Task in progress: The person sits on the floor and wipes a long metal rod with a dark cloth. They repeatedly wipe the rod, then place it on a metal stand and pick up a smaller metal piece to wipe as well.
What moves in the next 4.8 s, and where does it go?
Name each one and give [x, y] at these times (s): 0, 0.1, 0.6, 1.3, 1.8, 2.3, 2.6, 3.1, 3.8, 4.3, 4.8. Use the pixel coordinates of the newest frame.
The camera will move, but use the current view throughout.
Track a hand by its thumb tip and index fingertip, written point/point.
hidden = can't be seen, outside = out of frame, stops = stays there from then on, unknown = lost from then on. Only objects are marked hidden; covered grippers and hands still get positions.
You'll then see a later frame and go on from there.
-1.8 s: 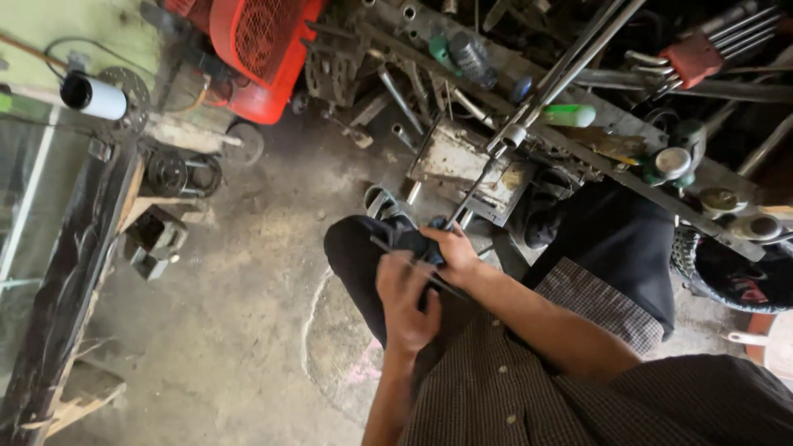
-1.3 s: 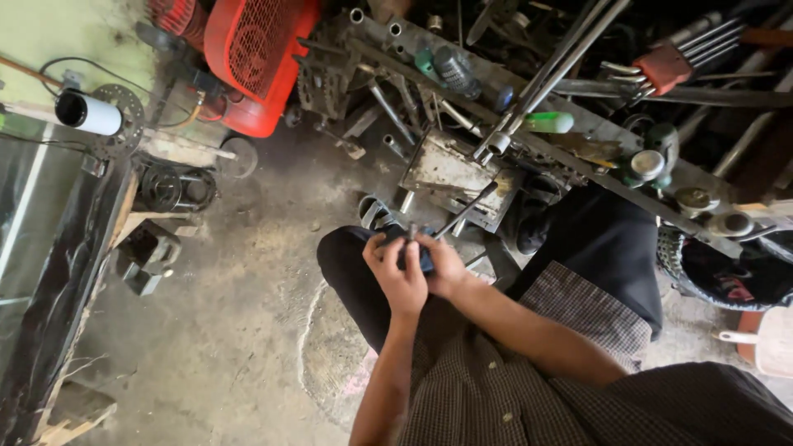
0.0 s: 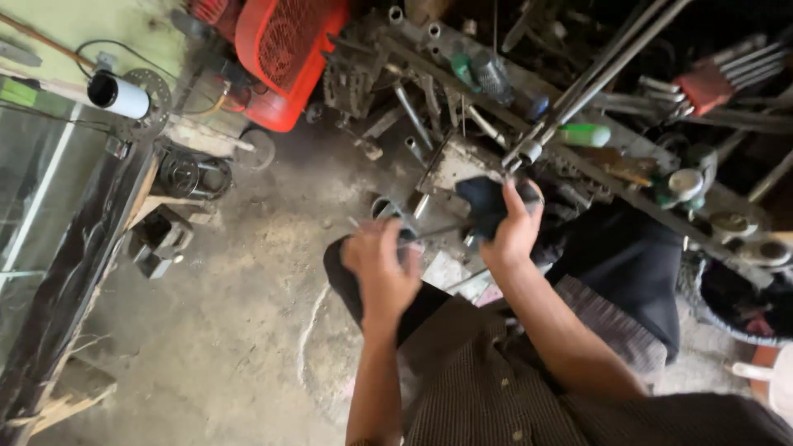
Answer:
dark blue cloth: [487, 204] [497, 220] [493, 255] [491, 267] [509, 275] [518, 264] [504, 271] [487, 267] [483, 271] [473, 274] [467, 282]
dark T-handle socket wrench: [449, 229] [464, 238] [473, 258] [470, 263] [473, 259] [470, 260] [463, 260] [458, 260] [458, 264] [453, 265] [451, 267]
left hand: [413, 245]/[393, 223] [457, 254]/[442, 225] [473, 248]/[471, 257] [471, 247]/[460, 262] [476, 249]/[473, 258] [479, 249]/[469, 263] [474, 246]/[472, 261] [477, 248]/[479, 245] [478, 250]/[470, 266] [475, 249]/[472, 262] [471, 245]/[465, 261]
right hand: [510, 185]/[522, 180] [516, 200]/[534, 194] [479, 260]/[511, 245] [470, 256]/[487, 251] [532, 255]/[526, 234] [512, 265]/[520, 247] [496, 279]/[504, 259] [478, 277]/[481, 259] [477, 289]/[479, 272] [473, 286]/[475, 270] [473, 283]/[475, 269]

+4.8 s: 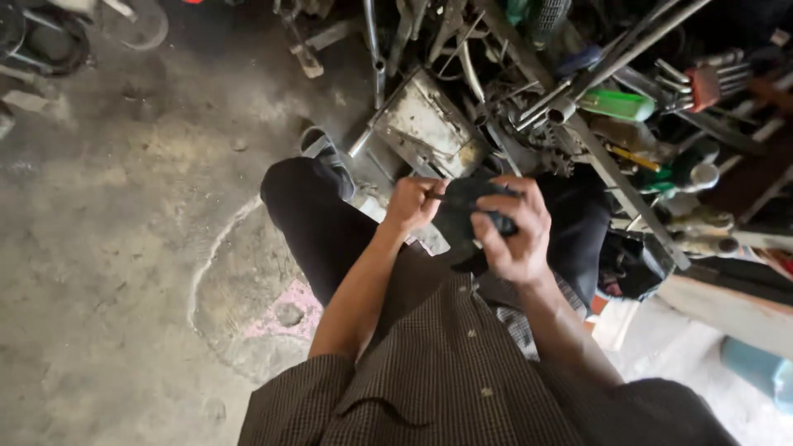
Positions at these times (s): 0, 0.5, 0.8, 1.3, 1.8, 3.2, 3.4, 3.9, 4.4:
dark blue cloth: [471, 211] [474, 204] [481, 189] [449, 168] [503, 196] [438, 235] [460, 219] [450, 233] [473, 207]
dark T-handle socket wrench: [432, 196] [420, 183] [425, 180] [413, 175] [332, 156] [362, 162] [351, 159] [355, 168] [362, 178]
left hand: [444, 178]/[431, 195] [431, 163]/[420, 179] [432, 167]/[421, 182] [431, 179]/[419, 188] [336, 136]/[349, 162] [329, 131]/[352, 163] [317, 138]/[345, 163] [325, 137]/[351, 164] [326, 139]/[350, 171]
right hand: [478, 213]/[485, 198] [482, 207]/[492, 190] [482, 196]/[488, 182] [465, 153]/[464, 138] [521, 188]/[523, 177] [437, 228]/[433, 210] [456, 222]/[459, 202] [447, 224]/[442, 209] [474, 180]/[470, 176]

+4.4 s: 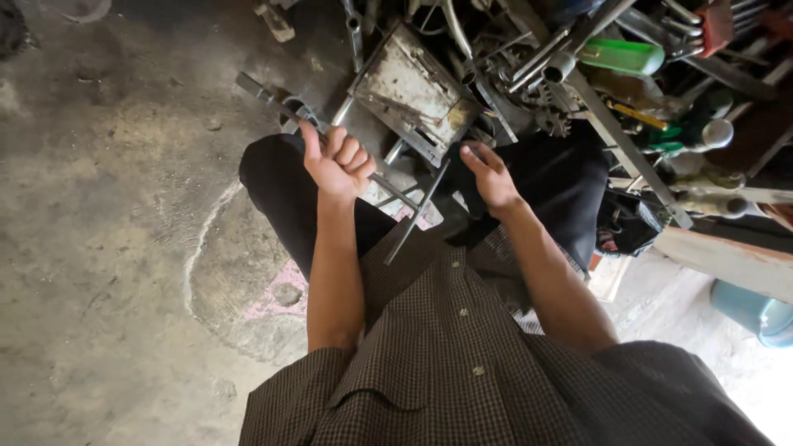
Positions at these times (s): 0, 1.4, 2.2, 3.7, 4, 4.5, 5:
dark blue cloth: [465, 180] [462, 149] [476, 160] [460, 166] [468, 151] [451, 157] [454, 159]
dark T-handle socket wrench: [347, 159] outside outside outside stops
left hand: [300, 125]/[330, 156] outside outside [445, 174]/[428, 147] [440, 158]/[432, 149] [454, 55]/[444, 31] outside
right hand: [463, 152]/[459, 147] [454, 147]/[456, 134] [470, 159]/[466, 149] [464, 156]/[448, 146] [469, 159]/[465, 132] [450, 160]/[444, 144] [453, 161]/[445, 145]

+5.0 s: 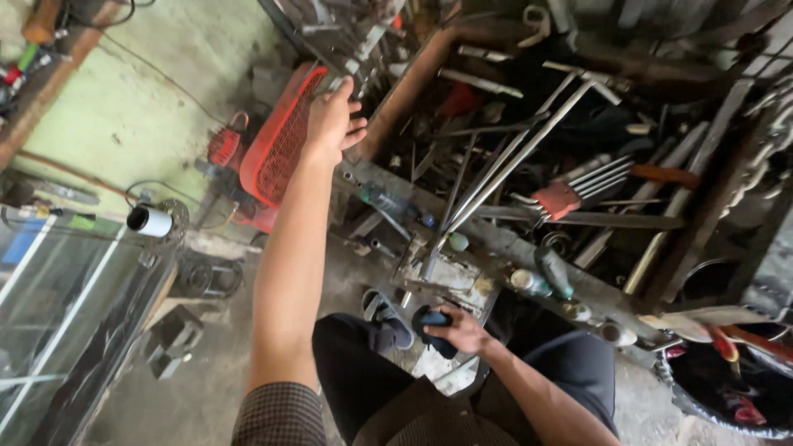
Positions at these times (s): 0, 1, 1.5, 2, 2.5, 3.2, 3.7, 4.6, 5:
dark blue cloth: [432, 330] [438, 331] [439, 332] [438, 340] [412, 328] [397, 319] [400, 324] [377, 312] [381, 304]
slim T-handle wrench: hidden [297, 37] [176, 73] [277, 295] [319, 311] [401, 316] [399, 315] [371, 291] [376, 289]
left hand: [348, 81]/[351, 94] [259, 25]/[269, 33] [159, 180]/[171, 164] [272, 392]/[280, 370] [340, 372]/[348, 363] [403, 371]/[407, 359] [385, 366]/[374, 355] [352, 343]/[355, 340] [350, 349]/[352, 344]
right hand: [427, 332]/[427, 319] [431, 335]/[428, 322] [435, 333]/[435, 320] [435, 354]/[432, 324] [404, 336]/[414, 328] [421, 322]/[409, 328] [408, 326]/[405, 321] [385, 313]/[385, 301] [406, 307]/[396, 309]

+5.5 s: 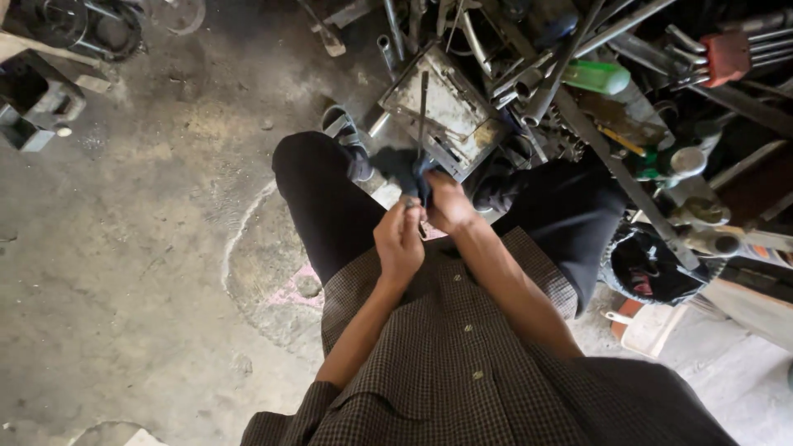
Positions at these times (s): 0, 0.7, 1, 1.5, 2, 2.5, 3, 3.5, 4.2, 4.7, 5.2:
dark blue cloth: [405, 171] [425, 121] [399, 170] [476, 121] [495, 102] [464, 178] [471, 170] [410, 164] [407, 158] [401, 155] [443, 177]
slim T-handle wrench: [420, 146] [427, 154] [421, 152] [464, 177] [435, 164] [390, 158] [362, 147] [413, 179] [414, 148] [399, 141] [393, 152]
left hand: [412, 210]/[416, 203] [344, 213]/[357, 212] [343, 210]/[355, 208] [415, 240]/[424, 237] [336, 189]/[356, 189] [292, 90]/[310, 103] [232, 137]/[256, 130] [367, 156]/[392, 151] [380, 153]/[374, 145] [374, 150]/[376, 173] [323, 119]/[331, 138]
right hand: [427, 172]/[418, 176] [451, 127]/[432, 124] [426, 169]/[411, 174] [496, 113]/[475, 103] [523, 107]/[508, 95] [487, 176]/[461, 172] [498, 164]/[474, 163] [416, 129]/[396, 136] [408, 144]/[404, 141] [393, 162]/[406, 154] [436, 189]/[455, 183]

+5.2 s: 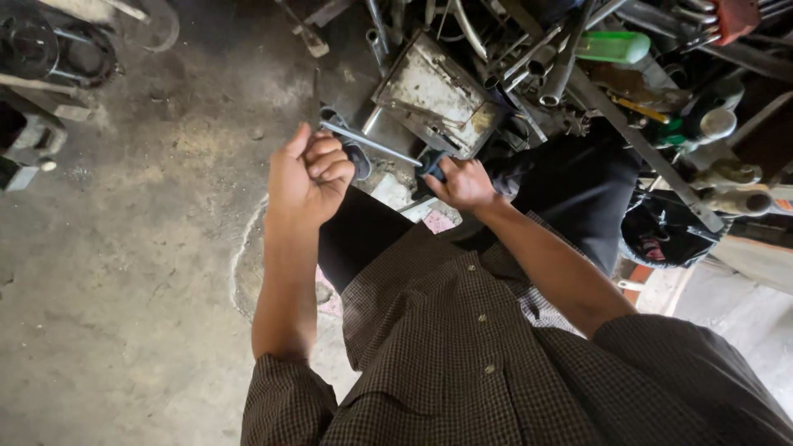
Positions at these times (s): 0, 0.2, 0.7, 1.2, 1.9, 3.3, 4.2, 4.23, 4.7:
dark blue cloth: [431, 167] [431, 192] [423, 199] [434, 203] [439, 199] [514, 166] [480, 190] [481, 187] [460, 181]
slim T-handle wrench: [378, 147] [385, 150] [376, 134] [359, 123] [369, 129] [421, 152] [440, 159] stops
left hand: [303, 123]/[313, 141] [295, 121]/[330, 131] [388, 144]/[395, 136] [368, 132]/[373, 122] [359, 125]/[367, 115] [403, 155]/[399, 155] [431, 164]/[417, 161] [432, 165]/[419, 162] [436, 165]/[428, 171]
right hand: [426, 180]/[444, 172] [428, 189]/[442, 186] [421, 188]/[424, 192] [441, 189]/[444, 198] [457, 189]/[448, 195] [556, 155]/[529, 143] [504, 158]/[491, 156] [499, 156]/[492, 152] [479, 153]/[470, 146]

